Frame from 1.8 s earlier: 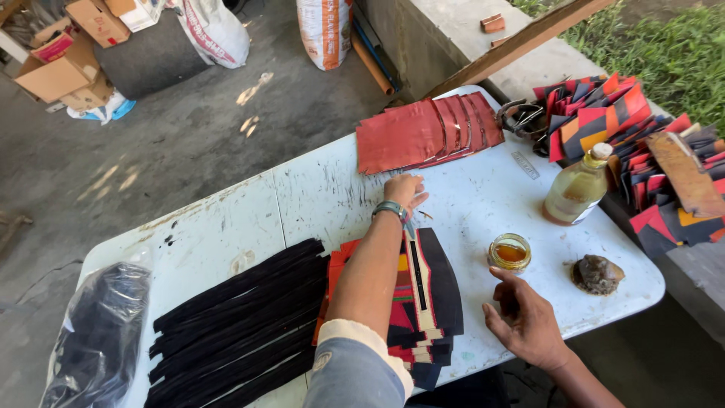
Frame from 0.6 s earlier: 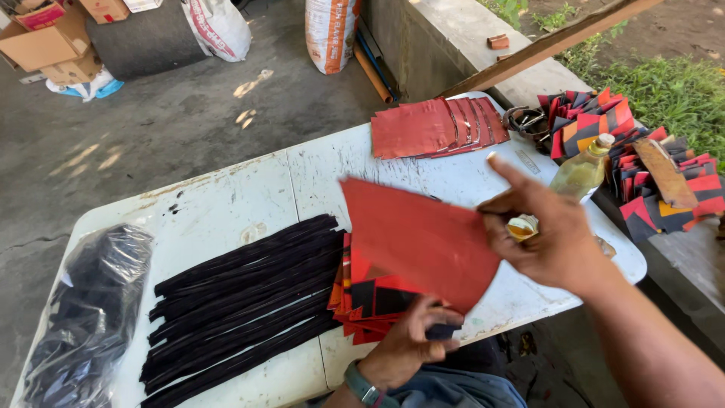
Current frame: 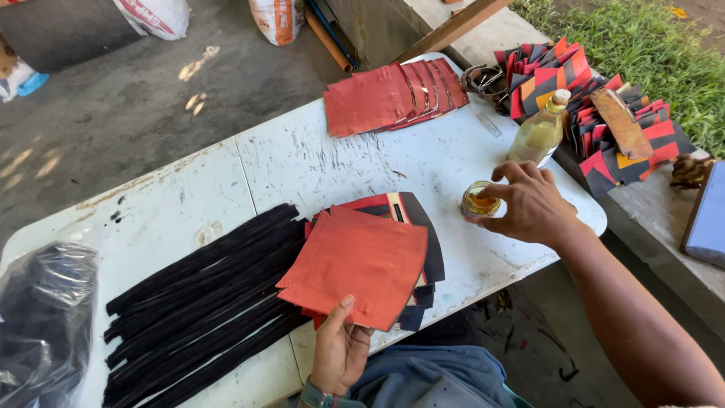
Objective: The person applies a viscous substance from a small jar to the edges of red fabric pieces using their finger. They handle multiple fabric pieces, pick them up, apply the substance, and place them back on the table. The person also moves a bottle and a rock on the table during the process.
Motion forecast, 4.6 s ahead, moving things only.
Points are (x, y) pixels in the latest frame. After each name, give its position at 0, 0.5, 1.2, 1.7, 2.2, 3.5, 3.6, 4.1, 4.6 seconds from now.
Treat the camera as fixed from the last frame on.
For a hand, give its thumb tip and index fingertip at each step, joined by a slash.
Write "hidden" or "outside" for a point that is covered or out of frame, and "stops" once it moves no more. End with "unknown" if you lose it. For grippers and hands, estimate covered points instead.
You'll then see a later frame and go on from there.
red fabric panel with patchwork front: (360, 266) (345, 243) (363, 235) (356, 228) (345, 206) (327, 190) (334, 196) (348, 206) (357, 211)
left hand: (348, 301)/(354, 284) (371, 287)/(368, 266) (385, 292)/(380, 271) (383, 289)/(376, 266) (379, 267)/(371, 248) (373, 239)/(375, 237) (375, 246)/(374, 240) (383, 260)/(375, 240) (392, 264)/(390, 252)
right hand: (479, 225)/(481, 199) (495, 233)/(488, 197) (497, 250)/(468, 184) (479, 252)/(451, 198) (470, 273)/(438, 232) (496, 224)/(487, 201) (498, 218)/(490, 196) (491, 222)/(484, 202) (477, 226)/(454, 153)

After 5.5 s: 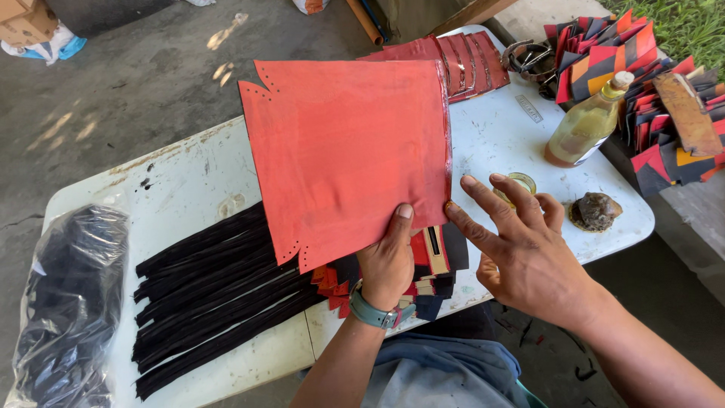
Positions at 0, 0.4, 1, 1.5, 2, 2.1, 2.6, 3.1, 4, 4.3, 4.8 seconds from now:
red fabric panel with patchwork front: (351, 156) (337, 157) (335, 164) (365, 182) (385, 204) (383, 202) (373, 205) (360, 195) (378, 76) (384, 81) (384, 86)
left hand: (406, 210)/(406, 201) (401, 197)/(408, 192) (397, 200)/(400, 192) (384, 244)/(381, 224) (391, 264)/(390, 241) (392, 264)/(391, 242) (383, 265)/(383, 246) (371, 251)/(364, 224) (406, 81)/(397, 89) (407, 83)/(392, 87) (414, 104)/(394, 109)
right hand: (488, 261)/(447, 207) (464, 259)/(451, 202) (485, 242)/(465, 209) (519, 215)/(520, 195) (537, 223)/(496, 181) (533, 219)/(486, 179) (545, 206)/(512, 172) (533, 204)/(522, 142) (495, 261)/(503, 219) (493, 272)/(510, 229) (487, 268)/(509, 223)

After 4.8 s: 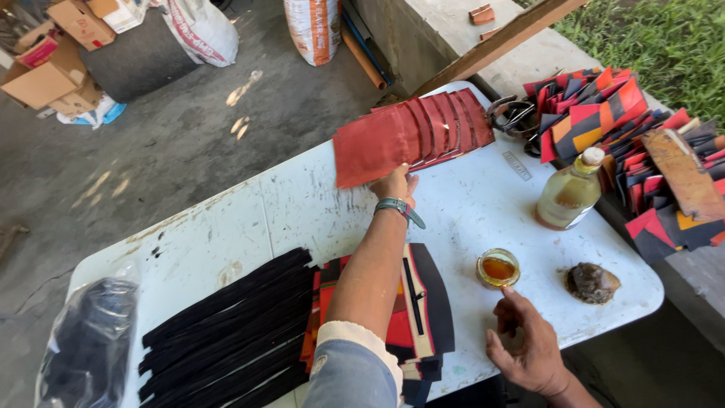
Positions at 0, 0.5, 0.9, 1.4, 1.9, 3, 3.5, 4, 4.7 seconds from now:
red fabric panel with patchwork front: (402, 304) (402, 304) (381, 296) (373, 310) (403, 311) (376, 311) (374, 289) (384, 290) (377, 287)
left hand: (407, 161)/(389, 165) (377, 261)/(376, 243) (366, 361)/(370, 342) (410, 399)/(410, 337) (418, 398)/(420, 360) (394, 360)/(394, 350) (393, 350)/(385, 314) (401, 358)/(404, 346) (399, 354)/(402, 336)
right hand: (490, 334)/(508, 286) (429, 345)/(411, 279) (434, 345)/(399, 276) (460, 287)/(451, 231) (484, 284)/(490, 210) (516, 283)/(509, 248) (539, 316)/(525, 274) (523, 326)/(492, 257) (512, 324)/(479, 267)

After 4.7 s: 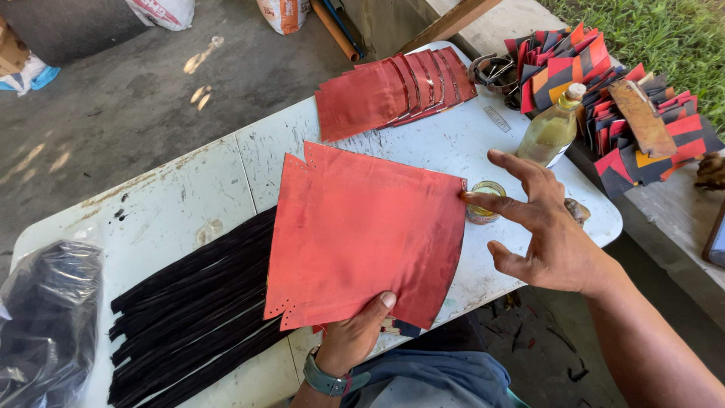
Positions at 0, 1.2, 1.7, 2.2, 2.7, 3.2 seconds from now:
red fabric panel with patchwork front: (366, 236) (351, 225) (337, 196) (335, 191) (349, 215) (352, 217)
left hand: (388, 297)/(390, 282) (386, 281)/(382, 266) (382, 255)/(378, 241) (373, 244)/(374, 238) (381, 270)/(382, 264) (382, 273)/(382, 261)
right hand: (498, 255)/(470, 202) (473, 255)/(448, 177) (460, 269)/(427, 206) (497, 236)/(486, 210) (498, 225)/(490, 203) (505, 217)/(499, 200)

